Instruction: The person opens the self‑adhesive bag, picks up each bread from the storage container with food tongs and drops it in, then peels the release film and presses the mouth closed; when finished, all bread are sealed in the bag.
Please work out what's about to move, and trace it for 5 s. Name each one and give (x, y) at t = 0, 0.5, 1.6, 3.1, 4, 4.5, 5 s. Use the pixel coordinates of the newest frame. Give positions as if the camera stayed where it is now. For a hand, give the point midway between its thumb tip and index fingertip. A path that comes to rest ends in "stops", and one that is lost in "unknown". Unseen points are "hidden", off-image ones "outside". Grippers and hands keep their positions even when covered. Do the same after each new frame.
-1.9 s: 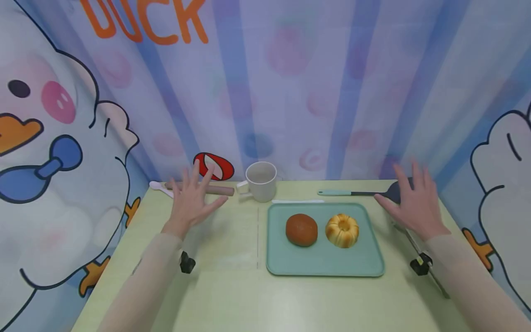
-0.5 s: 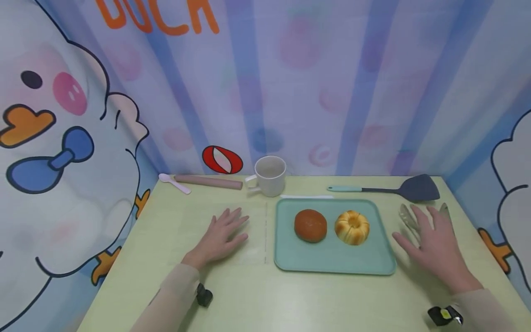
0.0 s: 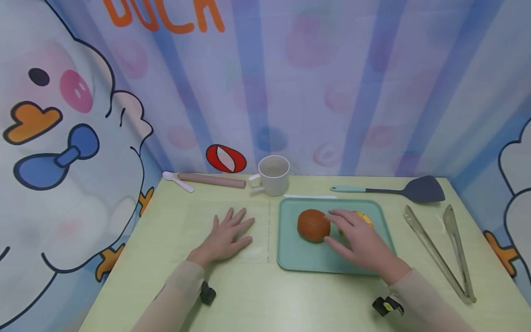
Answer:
right hand: (320, 223) (274, 237) (266, 237) stops

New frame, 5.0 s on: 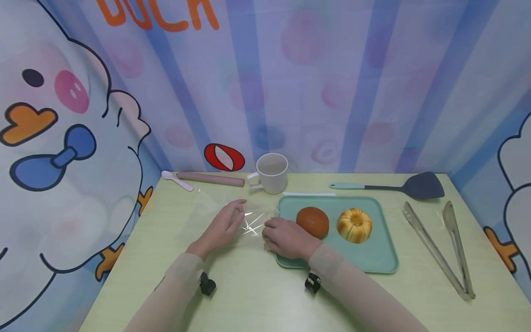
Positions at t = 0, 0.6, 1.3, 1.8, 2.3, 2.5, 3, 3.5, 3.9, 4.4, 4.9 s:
metal food tongs: (446, 246) (446, 246) (446, 246) (446, 246) (446, 246) (446, 246) (446, 246) (446, 247) (445, 245) (439, 237) (424, 231)
right hand: (264, 235) (266, 229) (279, 228) (320, 223) (363, 219) (383, 220) (428, 230) (431, 240) (432, 233) (424, 222) (410, 219)

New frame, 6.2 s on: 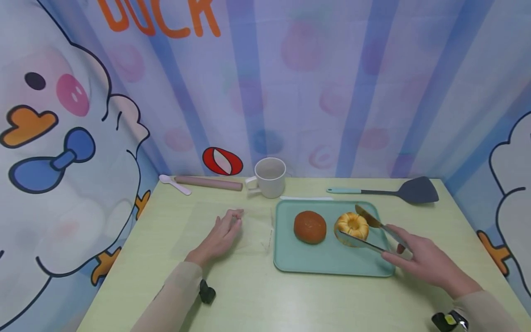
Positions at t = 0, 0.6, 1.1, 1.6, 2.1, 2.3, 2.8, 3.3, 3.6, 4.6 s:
metal food tongs: (385, 242) (382, 241) (383, 240) (386, 235) (375, 225) (368, 222) (341, 219) (315, 223) (307, 225) (290, 229)
yellow fluted ring bread: (352, 230) (352, 229) (352, 229) (355, 221) (344, 210) (336, 208) (311, 208) (285, 215) (277, 220) (262, 231)
right hand: (372, 233) (370, 235) (369, 236) (373, 230) (364, 221) (357, 218) (334, 217) (311, 221) (302, 222) (286, 226)

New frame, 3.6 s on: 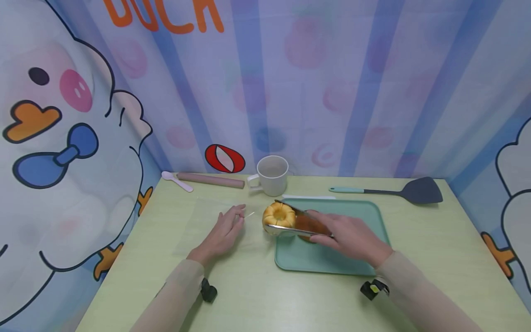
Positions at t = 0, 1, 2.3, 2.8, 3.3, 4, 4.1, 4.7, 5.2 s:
metal food tongs: (309, 224) (292, 228) (294, 229) (287, 228) (279, 227) (274, 229) (273, 229) (271, 233) (270, 233)
yellow fluted ring bread: (279, 219) (264, 229) (260, 231) (253, 230) (250, 228) (247, 230) (247, 230) (245, 234) (245, 235)
right hand: (304, 221) (288, 225) (288, 226) (282, 224) (275, 224) (272, 227) (271, 227) (270, 229) (269, 230)

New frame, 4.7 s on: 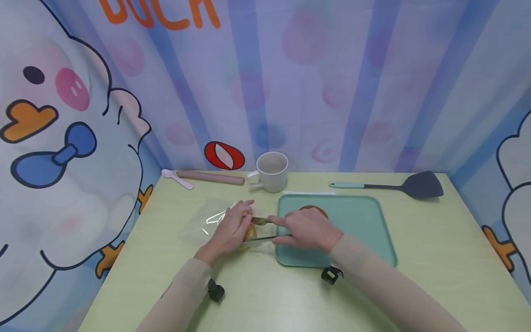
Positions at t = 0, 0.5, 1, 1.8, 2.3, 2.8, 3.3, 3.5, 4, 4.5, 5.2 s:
metal food tongs: (271, 230) (270, 230) (271, 230) (292, 223) (313, 217) (333, 219) (344, 224) (346, 227) (345, 230) (344, 230) (328, 227)
round brown bun: (313, 212) (313, 212) (313, 212) (313, 212) (313, 212) (313, 212) (313, 212) (313, 212) (313, 212) (314, 226) (294, 224)
right hand: (270, 226) (269, 227) (269, 226) (287, 220) (308, 214) (326, 215) (336, 220) (338, 222) (338, 225) (337, 226) (322, 223)

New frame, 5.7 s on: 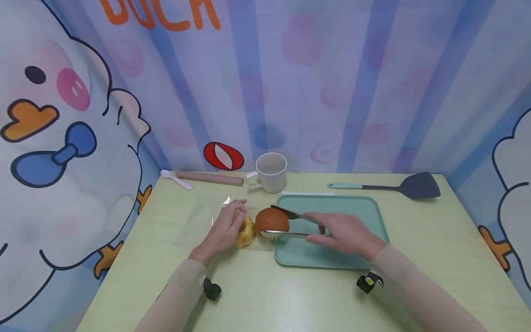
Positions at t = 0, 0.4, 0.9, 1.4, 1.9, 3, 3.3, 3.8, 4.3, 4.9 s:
metal food tongs: (305, 226) (299, 223) (301, 224) (305, 225) (304, 225) (296, 222) (295, 222) (299, 223) (325, 219) (388, 216)
round brown bun: (272, 223) (269, 220) (268, 223) (267, 223) (267, 221) (260, 220) stops
right hand: (301, 223) (295, 219) (297, 221) (301, 223) (299, 222) (292, 220) (291, 220) (295, 221) (320, 216) (377, 212)

